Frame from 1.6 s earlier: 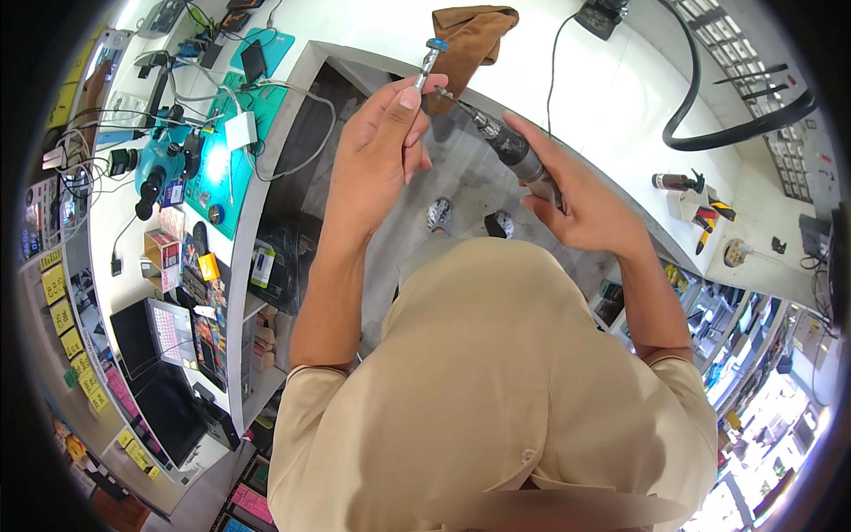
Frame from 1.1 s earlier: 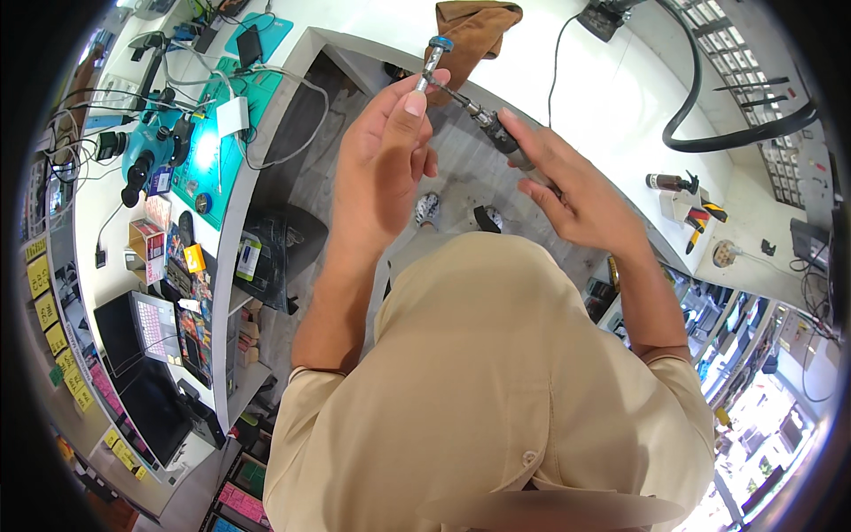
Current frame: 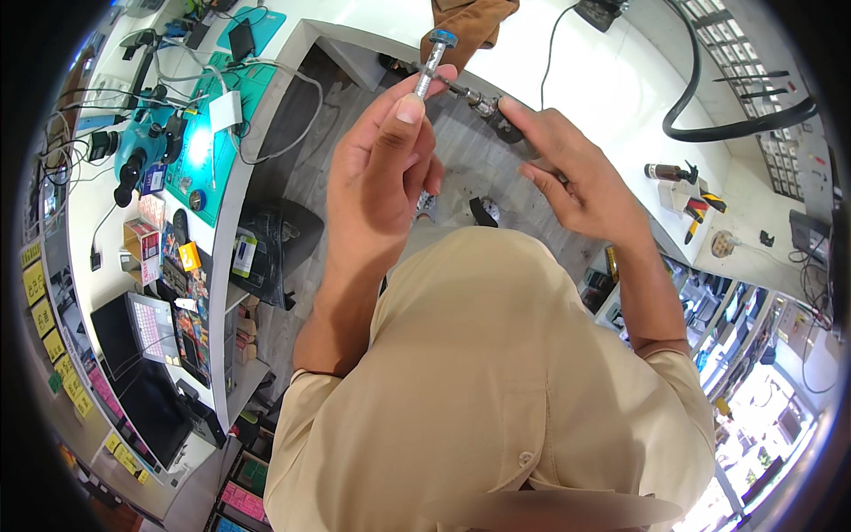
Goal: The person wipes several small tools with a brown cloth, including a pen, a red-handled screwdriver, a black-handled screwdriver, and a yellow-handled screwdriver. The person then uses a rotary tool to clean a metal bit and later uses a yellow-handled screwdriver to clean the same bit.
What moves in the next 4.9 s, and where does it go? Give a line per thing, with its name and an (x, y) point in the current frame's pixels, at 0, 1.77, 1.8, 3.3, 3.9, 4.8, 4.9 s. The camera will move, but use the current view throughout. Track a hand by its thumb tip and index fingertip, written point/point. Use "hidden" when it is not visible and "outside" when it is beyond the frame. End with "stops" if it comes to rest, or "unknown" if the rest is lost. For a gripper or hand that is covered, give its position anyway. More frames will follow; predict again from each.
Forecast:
silver precision screwdriver with blue cap: (431, 66) (417, 85) (418, 85) (416, 96) (367, 96) (615, 172) (637, 191)
black and silver corded rotary tool: (520, 136) (522, 149) (521, 149) (537, 124) (582, 80) (624, 129) (624, 129)
left hand: (410, 94)/(447, 80) (415, 116)/(430, 72) (418, 116)/(431, 73) (413, 122)/(417, 82) (363, 114)/(391, 105) (622, 169)/(590, 182) (647, 190)/(617, 197)
right hand: (538, 172)/(502, 105) (553, 185)/(505, 122) (554, 183)/(502, 121) (564, 163)/(518, 96) (569, 114)/(569, 63) (610, 275)/(598, 274) (618, 315)/(602, 314)

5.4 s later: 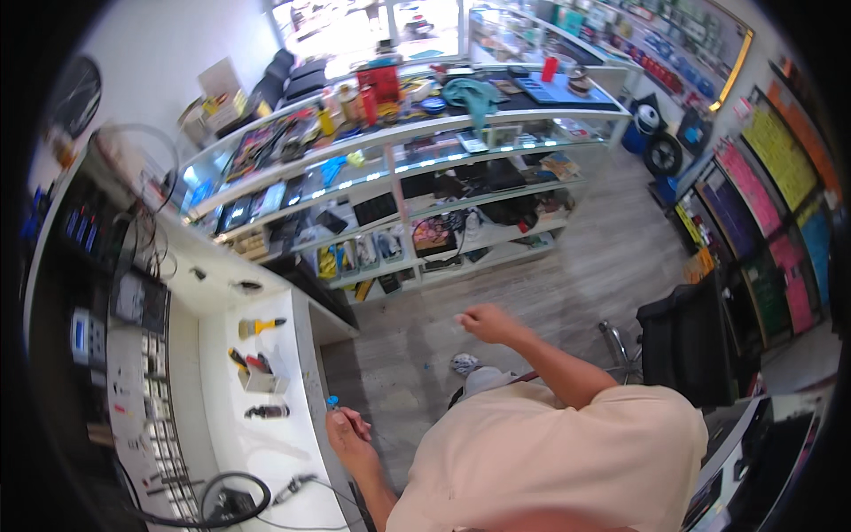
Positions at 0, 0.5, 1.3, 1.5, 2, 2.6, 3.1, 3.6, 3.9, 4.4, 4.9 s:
silver precision screwdriver with blue cap: (338, 412) (491, 234) (669, 131) (675, 127) (640, 125) (655, 87) (662, 81) (668, 77) (668, 80) (669, 86) (670, 94)
yellow and black cordless rotary tool: hidden hidden hidden hidden hidden (686, 75) (676, 79) (671, 70) (657, 62) (662, 70) (678, 81)
left hand: (331, 416)/(348, 412) (494, 237)/(487, 250) (671, 131)/(672, 138) (677, 123)/(681, 131) (643, 124)/(642, 131) (660, 86)/(659, 93) (670, 78)/(671, 83) (671, 74)/(671, 79) (656, 67)/(656, 71) (655, 70)/(652, 70) (672, 93)/(666, 93)
right hand: (457, 319)/(469, 329) (492, 238)/(479, 231) (683, 137)/(677, 137) (682, 136)/(677, 136) (691, 111)/(687, 112) (684, 84)/(682, 86) (679, 88)/(680, 90) (680, 83)/(680, 83) (666, 87)/(665, 86) (655, 72)/(650, 74) (674, 89)/(662, 87)

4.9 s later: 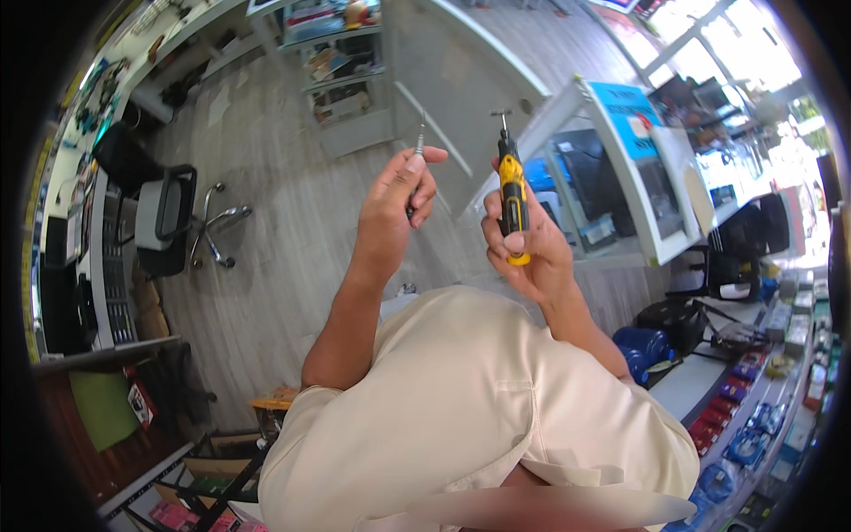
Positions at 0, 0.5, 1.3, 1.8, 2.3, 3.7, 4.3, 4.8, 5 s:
silver precision screwdriver with blue cap: (418, 157) (217, 182) (157, 88) (162, 39) (170, 17) outside stops
yellow and black cordless rotary tool: (513, 197) (219, 83) (162, 48) (170, 31) (179, 9) outside stops
left hand: (414, 157)/(442, 160) (211, 177)/(232, 170) (154, 83)/(166, 81) (159, 38)/(168, 38) (169, 15)/(175, 16) outside stops
right hand: (515, 247)/(496, 167) (273, 110)/(250, 85) (176, 57)/(182, 57) (180, 43)/(184, 42) (187, 20)/(190, 18) outside stops

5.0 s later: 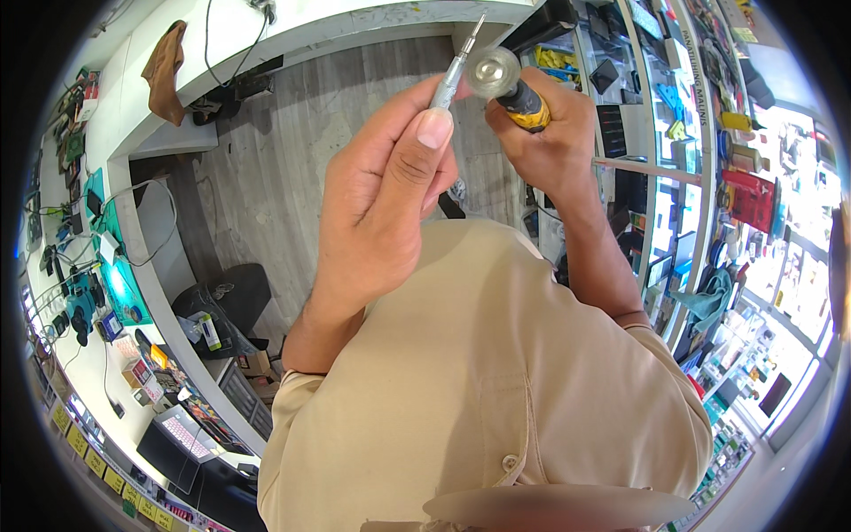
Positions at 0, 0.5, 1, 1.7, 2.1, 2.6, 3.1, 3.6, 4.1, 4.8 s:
silver precision screwdriver with blue cap: (440, 98) (449, 101) (450, 104) (451, 108) (462, 115) (465, 120) (470, 132) (470, 129) (442, 127) (442, 109)
yellow and black cordless rotary tool: (527, 108) (531, 108) (533, 112) (543, 101) (558, 92) (573, 93) (576, 103) (571, 106) (527, 134) (532, 120)
right hand: (486, 108)/(501, 100) (491, 109)/(505, 100) (493, 112)/(507, 104) (498, 104)/(515, 98) (514, 80)/(528, 81) (526, 85)/(540, 82) (530, 95)/(543, 92) (523, 98)/(535, 91) (493, 127)/(511, 120) (500, 118)/(520, 108)

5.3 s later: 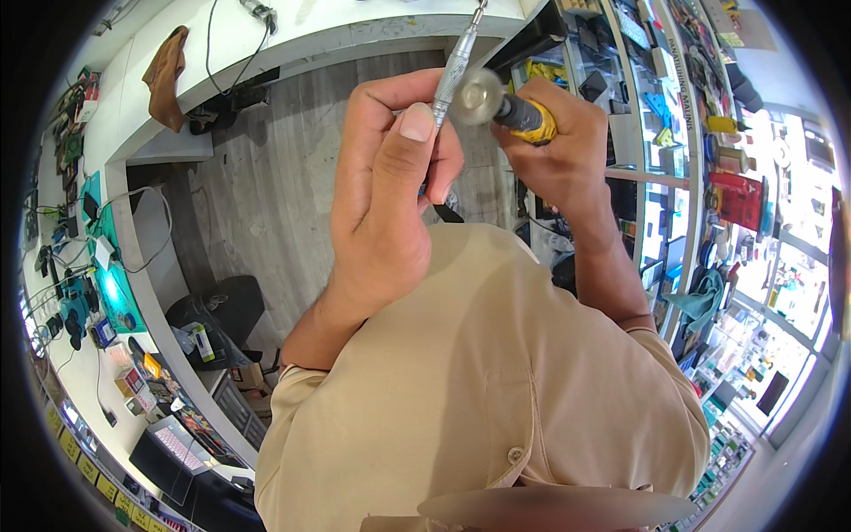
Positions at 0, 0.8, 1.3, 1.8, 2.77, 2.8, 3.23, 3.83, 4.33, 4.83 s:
silver precision screwdriver with blue cap: (443, 98) (445, 93) (374, 99) (395, 96) (413, 116) (413, 116) (421, 107) stops
yellow and black cordless rotary tool: (529, 120) (534, 112) (526, 119) (477, 133) (496, 148) (496, 148) (499, 143) stops
left hand: (413, 102)/(447, 81) (410, 103)/(446, 82) (347, 113)/(387, 92) (366, 113)/(395, 89) (378, 137)/(416, 103) (379, 137)/(417, 102) (385, 125)/(425, 96) stops
right hand: (496, 116)/(515, 107) (496, 116)/(511, 98) (505, 166)/(514, 80) (439, 146)/(458, 147) (458, 161)/(472, 154) (458, 160)/(473, 153) (460, 154)/(473, 143) stops

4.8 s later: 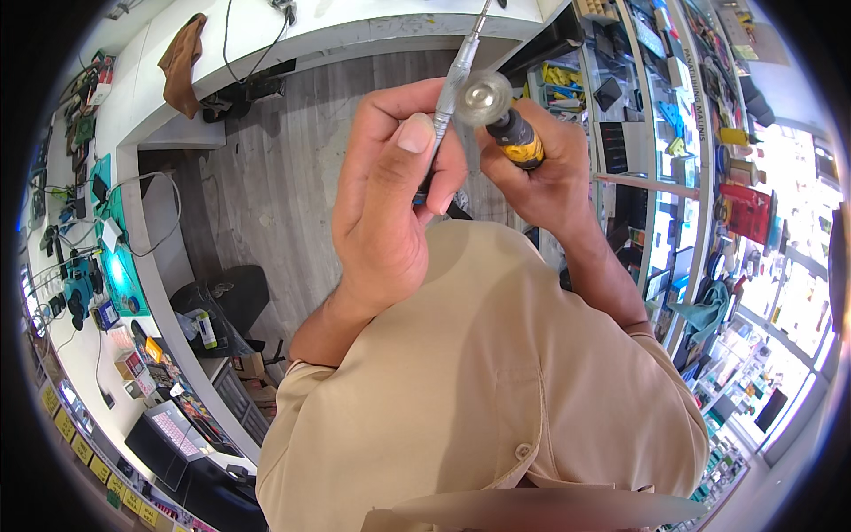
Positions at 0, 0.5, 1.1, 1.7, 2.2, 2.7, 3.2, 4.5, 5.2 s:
silver precision screwdriver with blue cap: (447, 102) (452, 105) (452, 111) (448, 124) (461, 137) (480, 133) (471, 129) (478, 112) (479, 117)
yellow and black cordless rotary tool: (520, 144) (522, 141) (526, 152) (531, 154) (536, 159) (548, 152) (563, 139) (569, 120) (571, 124)
left hand: (408, 121)/(453, 94) (412, 123)/(465, 96) (416, 129)/(459, 95) (411, 147)/(456, 97) (418, 158)/(471, 112) (457, 175)/(474, 110) (465, 173)/(457, 98) (463, 160)/(465, 88) (462, 169)/(467, 90)
right hand: (479, 153)/(490, 140) (480, 152)/(493, 137) (486, 162)/(499, 144) (491, 166)/(505, 144) (499, 164)/(515, 149) (506, 155)/(522, 139) (519, 144)/(535, 129) (529, 119)/(543, 106) (530, 123)/(545, 109)

